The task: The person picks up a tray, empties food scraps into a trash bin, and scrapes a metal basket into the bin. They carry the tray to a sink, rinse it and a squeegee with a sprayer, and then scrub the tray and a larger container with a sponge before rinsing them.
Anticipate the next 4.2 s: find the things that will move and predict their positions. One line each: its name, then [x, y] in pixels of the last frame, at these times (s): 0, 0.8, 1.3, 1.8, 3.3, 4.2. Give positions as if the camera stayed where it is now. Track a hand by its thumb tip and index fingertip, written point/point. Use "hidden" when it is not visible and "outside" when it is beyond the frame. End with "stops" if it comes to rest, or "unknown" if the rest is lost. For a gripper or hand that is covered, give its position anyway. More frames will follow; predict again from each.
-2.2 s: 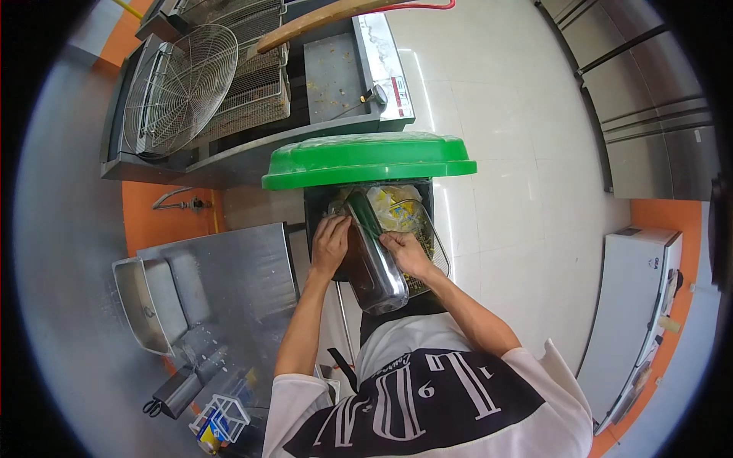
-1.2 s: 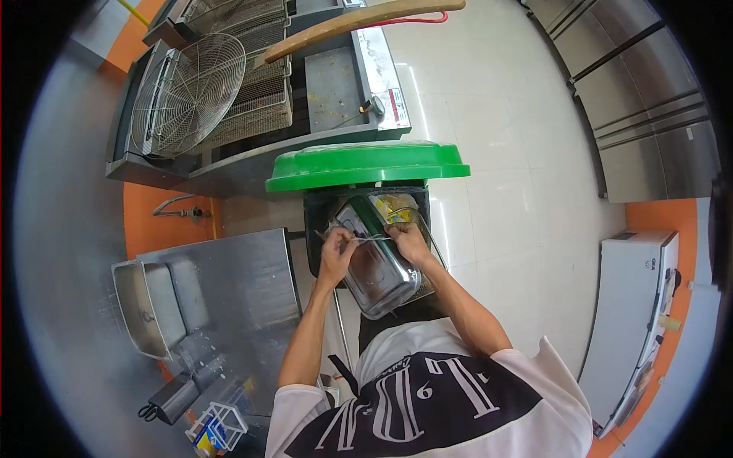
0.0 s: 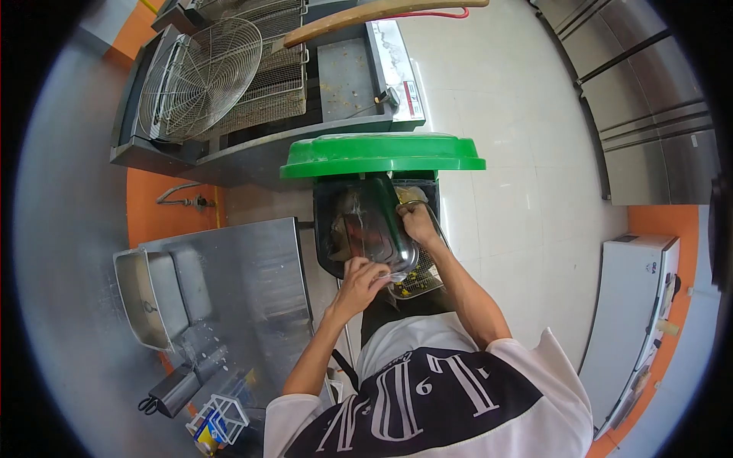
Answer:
shallow steel tray: [376, 227] [400, 232] [436, 236] [423, 245] [318, 273] [351, 259]
clear plastic wrap: [366, 240] [360, 249] [362, 251] [387, 219] stops
left hand: [390, 279]/[386, 271] [359, 278]/[343, 286] [322, 258]/[321, 245] [371, 253]/[360, 243] [324, 322]/[305, 302] [353, 298]/[343, 286]
right hand: [400, 204]/[397, 208] [418, 198]/[414, 200] [459, 200]/[452, 204] [442, 205]/[435, 213] [414, 201]/[409, 190] [367, 234]/[363, 226]

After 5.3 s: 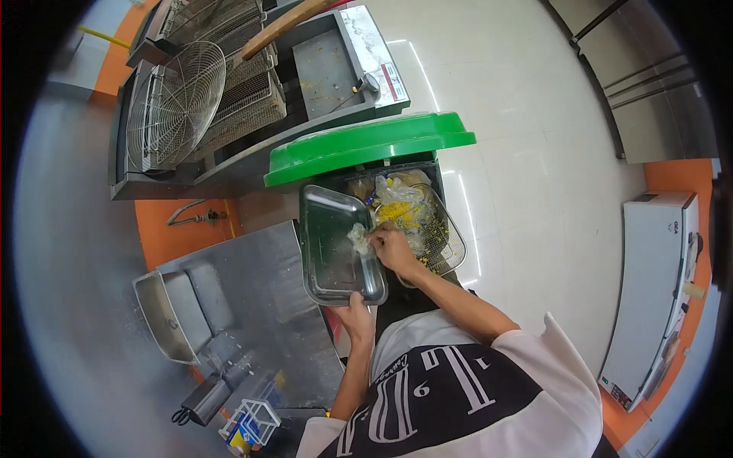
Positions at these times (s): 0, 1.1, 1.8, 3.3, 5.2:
shallow steel tray: [340, 246] [322, 303] [331, 330] [448, 385] hidden
wire mesh basket: [426, 232] [417, 235] [407, 232] [440, 356] outside
left hand: [357, 290]/[347, 279] [343, 354]/[325, 341] [349, 369]/[332, 359] [453, 417]/[445, 398] unknown
right hand: [373, 236]/[369, 233] [450, 249]/[450, 237] [445, 250]/[446, 234] [439, 422]/[436, 423] unknown

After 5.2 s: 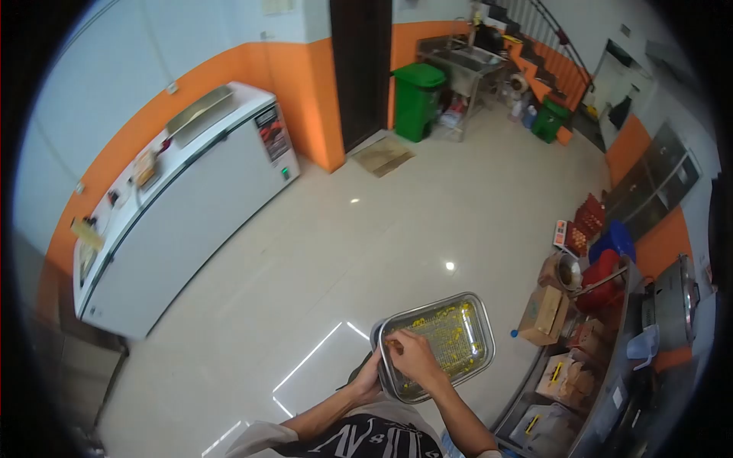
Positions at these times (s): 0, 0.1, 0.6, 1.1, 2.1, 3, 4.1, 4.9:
shallow steel tray: [433, 349] [457, 289] [524, 157] [450, 76] [402, 37] [457, 37] [452, 60] [451, 59]
wire mesh basket: [439, 346] [461, 287] [524, 156] [450, 76] [400, 36] [457, 38] [452, 60] [451, 60]
small yellow food scrap: hidden hidden [547, 124] [488, 44] [452, 56] hidden hidden hidden
left hand: [381, 344]/[400, 348] [412, 277]/[430, 286] [510, 129]/[520, 137] [435, 58]/[442, 63] [412, 35]/[409, 36] [448, 27]/[450, 31] [452, 54]/[452, 55] [476, 48]/[470, 51]
right hand: [392, 345]/[389, 337] [424, 275]/[423, 269] [552, 119]/[552, 119] [487, 44]/[486, 44] [451, 55]/[451, 56] [473, 45]/[473, 46] [482, 40]/[481, 40] [483, 56]/[483, 57]

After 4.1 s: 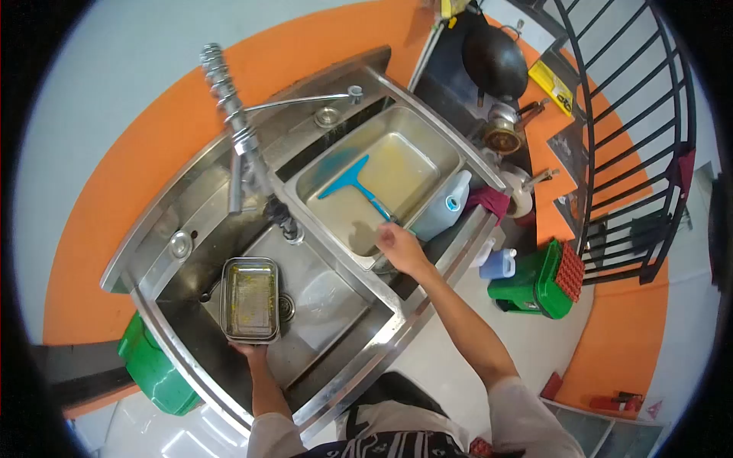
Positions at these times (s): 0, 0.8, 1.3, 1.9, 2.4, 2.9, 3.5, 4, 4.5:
blue squeegee: [354, 182] [361, 175] [359, 176] [363, 175] [333, 230] [346, 261] [265, 334] [229, 362] [228, 357]
yellow sponge with dark scouring pad: hidden hidden hidden hidden [406, 259] [409, 260] [327, 332] [316, 325] [305, 324]
left hand: [230, 330]/[241, 311] [377, 189]/[352, 196] [366, 186]/[363, 188] [366, 190]/[365, 190] [353, 244]/[351, 257] [358, 269]/[362, 267] [294, 333]/[301, 325] [244, 362]/[256, 353] [247, 357]/[265, 345]
right hand: [381, 239]/[383, 225] [388, 238]/[388, 240] [386, 241]/[384, 239] [381, 243]/[378, 239] [391, 251]/[385, 245] [401, 258]/[388, 245] [313, 344]/[297, 302] [328, 319]/[286, 305] [312, 317]/[281, 299]

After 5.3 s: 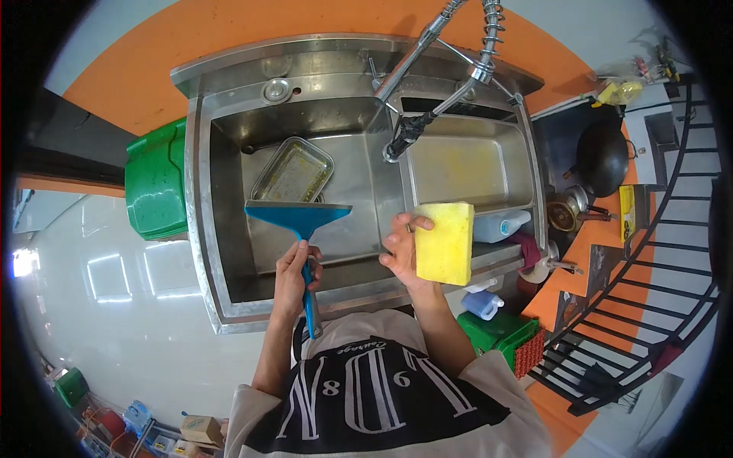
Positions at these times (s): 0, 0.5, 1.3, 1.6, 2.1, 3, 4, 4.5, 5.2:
blue squeegee: [301, 227] [318, 234] [306, 245] [324, 249] [320, 246] [311, 208] [287, 201] [340, 210] [337, 205]
yellow sponge with dark scouring pad: [444, 243] [302, 225] [353, 249] [344, 225] [340, 232] [343, 230] [360, 257] [450, 243] hidden
left hand: [303, 239]/[318, 251] [325, 250]/[331, 247] [311, 257]/[312, 266] [322, 248]/[327, 267] [314, 239]/[333, 261] [300, 204]/[328, 194] [288, 191]/[302, 194] [350, 213]/[348, 211] [418, 177]/[397, 145]
right hand: [444, 223]/[434, 224] [316, 230]/[302, 195] [361, 244]/[338, 229] [343, 224]/[331, 207] [328, 232]/[327, 205] [338, 223]/[343, 204] [354, 242]/[356, 254] [455, 236]/[455, 232] [495, 209]/[493, 205]

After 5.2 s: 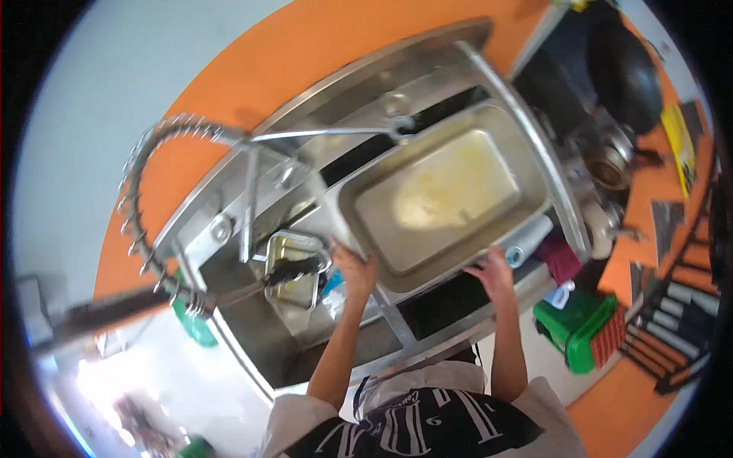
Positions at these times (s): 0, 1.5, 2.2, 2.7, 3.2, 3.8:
blue squeegee: [333, 283] [333, 283] [342, 324] [273, 375] [267, 363] [251, 365]
large deep steel pan: [441, 200] [449, 329] [426, 360] [304, 439] outside [352, 456]
left hand: [370, 255]/[331, 236] [356, 302]/[364, 304] [339, 334]/[343, 336] [268, 390]/[277, 389] [263, 385]/[270, 377] [263, 378]/[267, 378]
right hand: [483, 251]/[484, 239] [460, 443]/[512, 426] outside outside outside outside

